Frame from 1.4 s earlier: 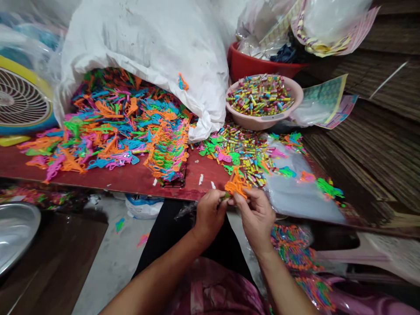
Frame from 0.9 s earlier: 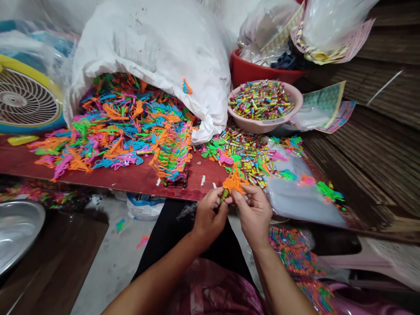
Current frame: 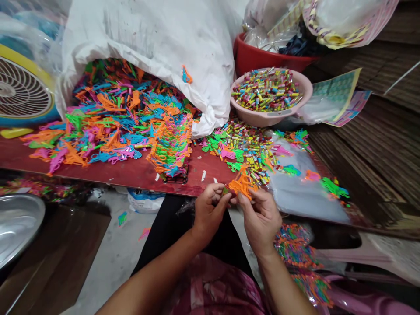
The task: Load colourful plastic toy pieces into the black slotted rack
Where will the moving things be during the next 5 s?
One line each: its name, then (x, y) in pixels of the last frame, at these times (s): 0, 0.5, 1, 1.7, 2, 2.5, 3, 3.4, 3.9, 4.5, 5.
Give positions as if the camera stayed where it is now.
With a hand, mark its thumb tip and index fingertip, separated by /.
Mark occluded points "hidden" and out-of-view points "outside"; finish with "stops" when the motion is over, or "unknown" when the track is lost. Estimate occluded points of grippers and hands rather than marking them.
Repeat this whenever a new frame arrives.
orange plastic toy piece: (240, 185) (239, 186) (234, 184) (210, 178) (205, 187) (198, 175) (194, 174) (179, 183) (180, 174) (170, 187) (183, 191)
left hand: (231, 195)/(226, 188) (229, 198)/(228, 191) (227, 193)/(226, 188) (214, 196)/(217, 205) (202, 201)/(207, 207) (158, 191)/(161, 185) (153, 189)/(158, 183) (144, 182)/(144, 173) (159, 184)/(162, 171) (157, 188)/(157, 180) (179, 200)/(174, 193)
right hand: (241, 196)/(245, 191) (240, 197)/(241, 193) (240, 196)/(239, 187) (219, 193)/(214, 186) (205, 199)/(204, 195) (191, 184)/(194, 179) (190, 182)/(191, 177) (183, 186)/(179, 182) (181, 182)/(182, 181) (183, 182)/(184, 179) (197, 188)/(195, 185)

